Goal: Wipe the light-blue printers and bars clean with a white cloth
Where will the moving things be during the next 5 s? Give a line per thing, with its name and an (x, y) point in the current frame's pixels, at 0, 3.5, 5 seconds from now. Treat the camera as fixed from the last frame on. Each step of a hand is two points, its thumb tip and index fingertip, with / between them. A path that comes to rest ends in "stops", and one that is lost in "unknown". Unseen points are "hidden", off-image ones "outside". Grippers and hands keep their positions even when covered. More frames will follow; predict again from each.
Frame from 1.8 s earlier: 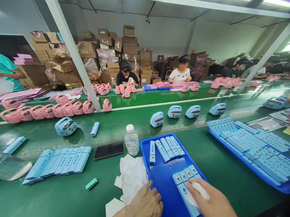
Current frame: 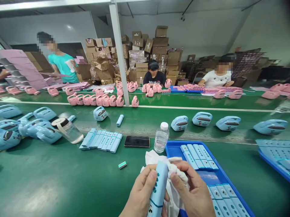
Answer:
light-blue Mickey printer: (179, 124) (180, 166) (154, 172)
light-blue bar: (158, 190) (100, 137) (100, 137)
small white cloth: (177, 178) (211, 155) (179, 175)
left hand: (156, 168)/(166, 173) (178, 177)/(165, 150) (153, 174)/(152, 152)
right hand: (167, 172)/(167, 169) (198, 150)/(193, 147) (167, 168)/(161, 153)

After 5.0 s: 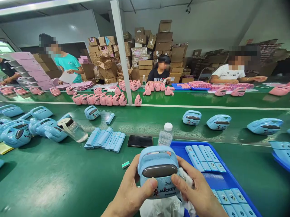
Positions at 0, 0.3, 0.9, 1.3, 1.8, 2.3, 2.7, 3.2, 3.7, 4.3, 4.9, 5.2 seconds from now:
light-blue Mickey printer: (158, 173) (157, 176) (151, 181) (144, 184) (139, 183) (138, 180) (136, 186) (101, 190) (98, 192) (99, 193) (94, 190) (95, 192)
small white cloth: (185, 180) (183, 181) (178, 181) (169, 181) (170, 168) (146, 191) (160, 166) hidden hidden hidden hidden hidden
small green eraser block: (126, 165) (126, 165) (126, 165) (126, 165) (126, 165) (126, 165) (126, 165) (126, 165) (116, 174) (105, 186) (102, 183) (97, 190)
left hand: (157, 178)/(156, 154) (156, 180)/(155, 159) (153, 186)/(150, 164) (145, 197)/(141, 167) (144, 199)/(130, 171) (143, 189)/(133, 174) (132, 189)/(132, 176) (103, 190)/(93, 189) (100, 193)/(92, 188) (101, 196)/(93, 193) (95, 192)/(91, 186) (96, 195)/(92, 185)
right hand: (171, 172)/(166, 154) (169, 172)/(163, 157) (166, 177)/(157, 160) (156, 180)/(153, 164) (166, 172)/(169, 164) (151, 183)/(143, 180) (152, 167)/(153, 162) (133, 172)/(126, 163) (113, 174)/(116, 172) (110, 186)/(98, 181) (108, 181)/(94, 181) (106, 181)/(92, 182)

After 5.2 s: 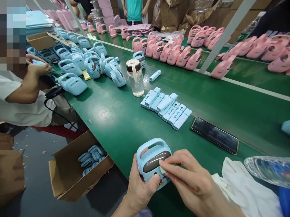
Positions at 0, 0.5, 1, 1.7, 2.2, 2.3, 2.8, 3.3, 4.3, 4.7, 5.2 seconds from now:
light-blue Mickey printer: (155, 163) (154, 161) (154, 159) (154, 159) (156, 162) (156, 162) (157, 165) (158, 165) (159, 173) stops
small green eraser block: (163, 168) (169, 160) (159, 169) (165, 157) (176, 160) (176, 159) (165, 169) (186, 154) (176, 171) (176, 171) (180, 167)
left hand: (160, 171)/(148, 150) (155, 165)/(148, 147) (158, 167)/(150, 147) (158, 166)/(149, 147) (159, 168)/(150, 150) (160, 169)/(150, 150) (164, 175)/(149, 156) (162, 173)/(146, 155) (170, 183)/(147, 167) stops
right hand: (173, 164)/(161, 158) (173, 164)/(165, 155) (171, 169)/(159, 162) (171, 163)/(164, 156) (179, 165)/(173, 151) (180, 165)/(173, 152) (174, 171)/(168, 164) (187, 153)/(187, 148) (182, 175)/(179, 168) (182, 183)/(179, 170) (184, 182)/(178, 172)

